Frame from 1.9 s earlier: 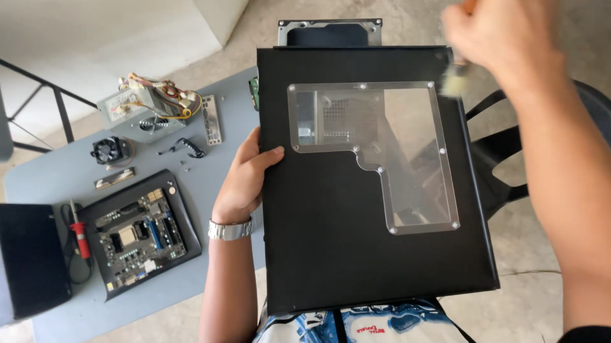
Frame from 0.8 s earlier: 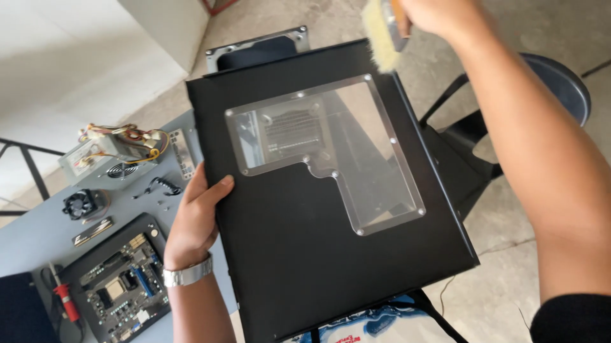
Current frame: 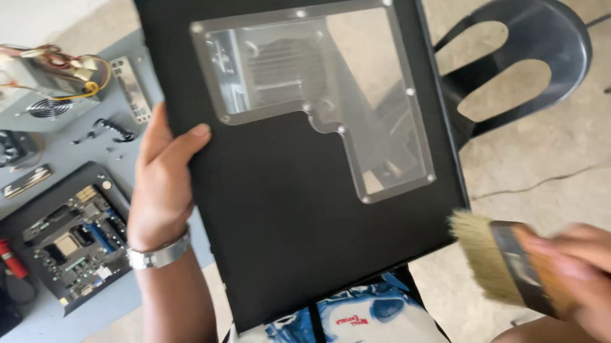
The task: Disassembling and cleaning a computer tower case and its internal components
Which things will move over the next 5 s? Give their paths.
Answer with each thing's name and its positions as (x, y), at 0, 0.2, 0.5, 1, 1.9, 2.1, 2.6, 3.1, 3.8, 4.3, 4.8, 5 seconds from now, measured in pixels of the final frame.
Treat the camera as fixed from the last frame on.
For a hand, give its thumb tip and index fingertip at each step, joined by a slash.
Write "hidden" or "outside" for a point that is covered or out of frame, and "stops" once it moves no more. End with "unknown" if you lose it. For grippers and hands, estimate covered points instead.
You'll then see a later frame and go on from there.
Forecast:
black case side panel with clear window: (307, 138) (309, 129) (295, 132) (309, 122) (324, 132) (322, 132) (332, 136) (329, 138) (331, 137) (343, 145) (334, 138) (335, 134)
paintbrush with red-tipped wooden handle: (539, 272) (396, 290) (484, 206) (323, 257) (352, 120) (504, 71) (316, 151) (464, 55) (418, 51) (274, 59) outside outside
left hand: (204, 129)/(203, 92) (208, 131)/(212, 104) (197, 136)/(201, 100) (207, 131)/(210, 109) (208, 127)/(212, 110) (208, 128)/(210, 121) (211, 128)/(212, 115) (210, 128)/(208, 133) (203, 121)/(217, 122) (210, 113)/(203, 104) (203, 119)/(204, 136) (206, 116)/(207, 133)
right hand: (556, 262)/(542, 255) (436, 283)/(416, 266) (465, 189)/(459, 189) (280, 241)/(263, 226) (311, 121)/(314, 137) (481, 45)/(480, 63) (290, 142)/(270, 139) (451, 42)/(454, 52) (385, 24)/(376, 32) (221, 46)/(219, 61) outside/(357, 0) outside

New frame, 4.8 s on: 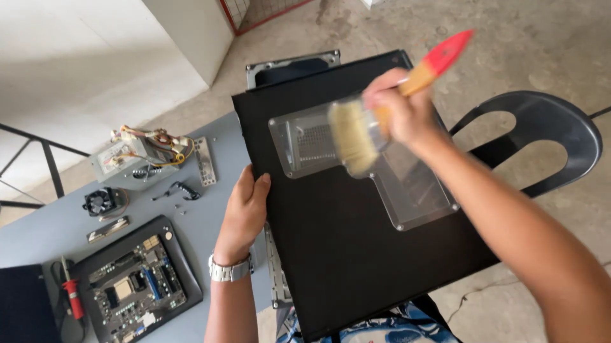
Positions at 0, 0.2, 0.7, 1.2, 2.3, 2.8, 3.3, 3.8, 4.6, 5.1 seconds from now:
black case side panel with clear window: (361, 192) (361, 189) (365, 193) (373, 197) (369, 186) (375, 194) (371, 184) (374, 189) (377, 186) (370, 194)
paintbrush with red-tipped wooden handle: (393, 100) (470, 78) (272, 106) (345, 56) (306, 54) (412, 26) (258, 76) (445, 48) (313, 115) (442, 80)
left hand: (265, 176)/(264, 189) (267, 175)/(267, 186) (269, 177)/(263, 173) (268, 177)/(262, 189) (269, 174)/(268, 173) (268, 175)/(266, 178) (268, 169)/(268, 165) (267, 172)/(265, 165) (269, 171)/(272, 160) (270, 172)/(271, 173)
right hand: (378, 92)/(374, 102) (466, 63)/(462, 65) (253, 103)/(267, 115) (334, 48)/(331, 55) (290, 39)/(290, 50) (410, 30)/(419, 32) (233, 66)/(231, 71) (448, 53)/(449, 55) (293, 107)/(291, 117) (446, 92)/(455, 92)

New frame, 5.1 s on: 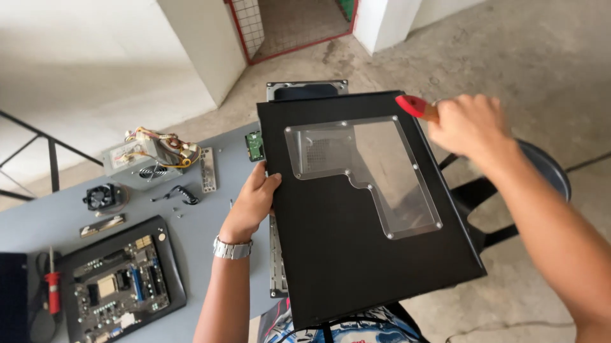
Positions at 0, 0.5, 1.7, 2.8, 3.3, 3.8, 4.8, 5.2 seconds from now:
black case side panel with clear window: (363, 202) (365, 199) (357, 202) (322, 196) (103, 271) outside (57, 244) (307, 183)
paintbrush with red-tipped wooden handle: (430, 112) (309, 161) (412, 235) (483, 318) (467, 310) (244, 285) (260, 280) (260, 280)
left hand: (277, 173)/(277, 176) (267, 158)/(279, 162) (266, 169)/(271, 172) (232, 192)/(235, 181) (28, 333)/(28, 328) outside unknown
right hand: (432, 122)/(440, 124) (279, 160)/(283, 168) (394, 233)/(399, 243) (481, 290)/(468, 290) (477, 293)/(468, 248) (218, 295)/(236, 295) outside/(199, 300) outside

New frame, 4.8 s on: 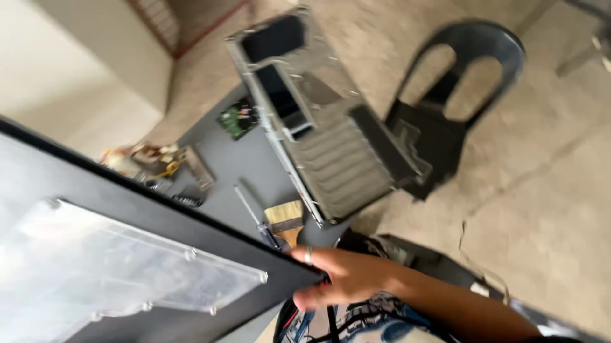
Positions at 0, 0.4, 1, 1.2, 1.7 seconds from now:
black case side panel with clear window: (124, 262) (340, 100) outside (509, 163) (443, 144)
open metal computer tower case: (320, 124) (320, 124) (307, 111) (303, 115) (305, 120)
right hand: (301, 291)/(274, 262) (503, 198)/(501, 200) outside/(604, 253) (525, 214)/(515, 222) (458, 174)/(450, 182)

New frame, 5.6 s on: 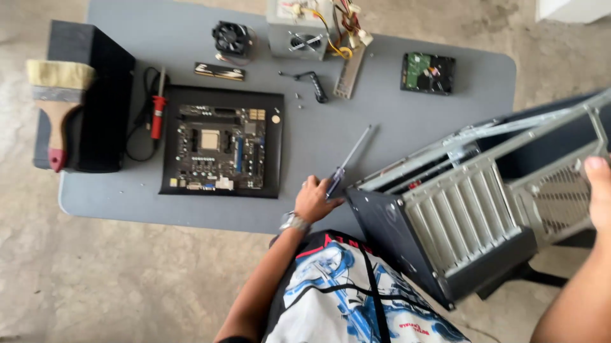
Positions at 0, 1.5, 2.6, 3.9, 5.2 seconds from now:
open metal computer tower case: (496, 195) (486, 128) (449, 124) (461, 115) (461, 114)
screwdriver with clear blue handle: (346, 166) (355, 237) (523, 235) (542, 208) (531, 173)
left hand: (338, 199)/(327, 181) (341, 244)/(344, 239) (438, 184)/(429, 177) (463, 183)/(449, 178) (548, 187)/(541, 175)
right hand: (595, 161)/(589, 161) (376, 240)/(375, 232) (497, 212)/(492, 206) (503, 203)/(500, 203) (497, 193)/(503, 195)

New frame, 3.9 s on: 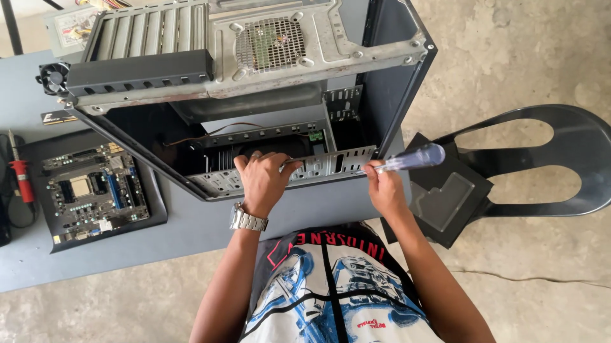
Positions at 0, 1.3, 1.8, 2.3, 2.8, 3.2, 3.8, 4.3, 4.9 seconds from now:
open metal computer tower case: (253, 100) (254, 98) (269, 148) (261, 138) (267, 141) (250, 109) (248, 127) (248, 134) (254, 150)
screwdriver with clear blue handle: (403, 162) (373, 130) (380, 142) (391, 157) (385, 167) (367, 181) (357, 183) (347, 181) (344, 215)
left hand: (300, 164)/(288, 163) (375, 146)/(372, 133) (381, 169)/(383, 156) (362, 153)/(382, 145) (334, 172)/(321, 165) (319, 168)/(300, 176) (307, 196)/(288, 196) (306, 205)/(289, 206) (307, 221)/(291, 219)
right hand: (365, 168)/(365, 167) (359, 158)/(366, 158) (383, 167)/(380, 165) (396, 164)/(394, 146) (370, 165)/(392, 158) (370, 186)/(364, 165) (343, 167)/(372, 169) (348, 166)/(365, 154) (342, 211)/(355, 191)

